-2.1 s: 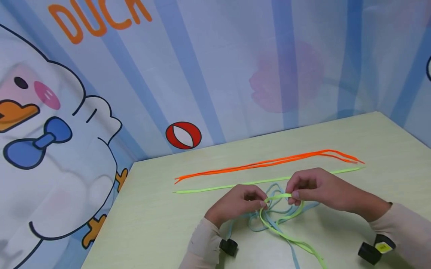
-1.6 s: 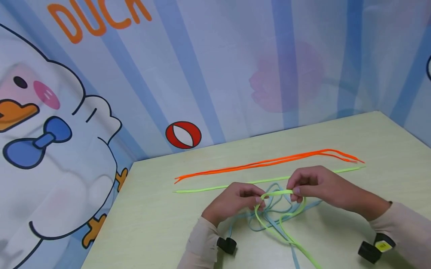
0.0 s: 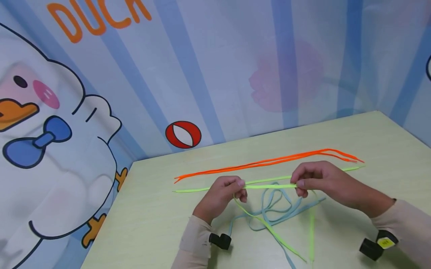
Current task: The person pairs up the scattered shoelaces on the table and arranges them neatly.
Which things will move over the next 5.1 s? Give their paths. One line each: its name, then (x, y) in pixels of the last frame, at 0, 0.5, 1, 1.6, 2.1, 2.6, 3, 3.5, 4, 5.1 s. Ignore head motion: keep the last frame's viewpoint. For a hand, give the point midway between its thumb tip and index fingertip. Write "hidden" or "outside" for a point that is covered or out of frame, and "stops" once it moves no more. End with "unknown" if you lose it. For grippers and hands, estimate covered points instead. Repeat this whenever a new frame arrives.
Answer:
neon green shoelace: (271, 186) (269, 181) (266, 178) (266, 176) (266, 175) (266, 171) (265, 169) (265, 167) (264, 166) (261, 164)
left hand: (239, 185) (233, 179) (226, 175) (226, 171) (222, 168) (217, 166) (214, 167) (211, 165) (207, 164) (197, 162)
right hand: (289, 180) (291, 177) (293, 174) (294, 173) (296, 171) (301, 168) (302, 164) (304, 162) (307, 159) (311, 154)

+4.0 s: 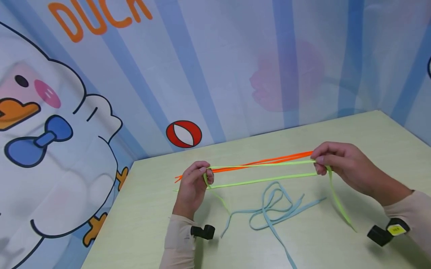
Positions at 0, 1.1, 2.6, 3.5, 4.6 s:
left hand: (207, 164) (198, 162) (194, 164) (194, 167) (197, 173)
right hand: (307, 158) (311, 154) (317, 151) (320, 151) (320, 156)

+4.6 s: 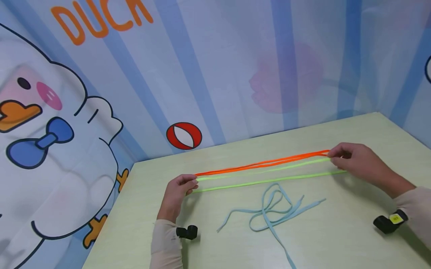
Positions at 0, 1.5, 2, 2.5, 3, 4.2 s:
neon green shoelace: (265, 170) (270, 180) (273, 179) (277, 178) stops
left hand: (197, 175) (196, 182) (196, 179) (207, 178) (224, 181) (256, 202)
right hand: (319, 157) (326, 163) (327, 162) (323, 162) (310, 167) (282, 187)

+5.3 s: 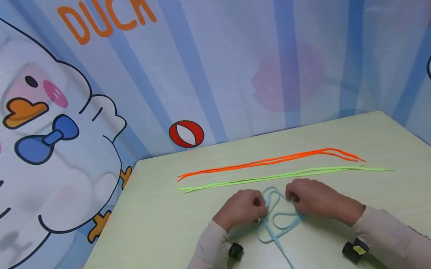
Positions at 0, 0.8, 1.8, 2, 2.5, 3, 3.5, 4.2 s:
light blue shoelace: (275, 188) (277, 191) (272, 185) (272, 180) (270, 174) (269, 173) (267, 171) (267, 168)
left hand: (260, 205) (254, 191) (237, 170) (237, 172) (229, 171) (222, 171) (215, 169) (209, 170)
right hand: (286, 198) (289, 198) (289, 188) (290, 184) (287, 174) (293, 172) (299, 170) (307, 167)

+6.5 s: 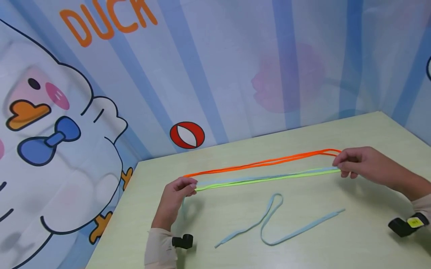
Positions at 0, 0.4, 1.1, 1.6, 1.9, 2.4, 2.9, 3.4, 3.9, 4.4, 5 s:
light blue shoelace: (268, 177) (268, 180) (271, 187) (272, 190) (273, 192) stops
left hand: (197, 179) (197, 183) (198, 187) (197, 191) (197, 195) (197, 199) (210, 195) (228, 199) (246, 211) (250, 220) (248, 220)
right hand: (325, 163) (325, 166) (333, 169) (337, 174) (341, 176) (338, 179) (318, 182) (300, 199) (290, 220) (294, 228) (295, 223)

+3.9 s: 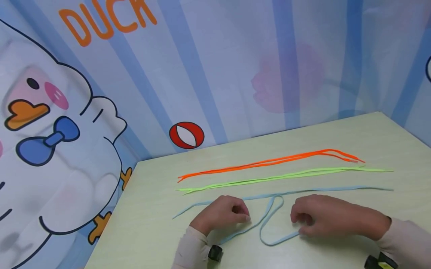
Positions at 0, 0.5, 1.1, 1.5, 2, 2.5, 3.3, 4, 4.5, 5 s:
light blue shoelace: (279, 206) (278, 207) (279, 207) (279, 207) (279, 207) (283, 209) (275, 212) (272, 214) (272, 209) (271, 198)
left hand: (245, 211) (249, 220) (248, 220) (247, 218) (247, 210) (246, 202) (239, 191) (239, 191) (231, 186) (224, 181)
right hand: (290, 220) (293, 228) (294, 224) (296, 222) (293, 214) (288, 206) (287, 194) (296, 181) (302, 176) (305, 170)

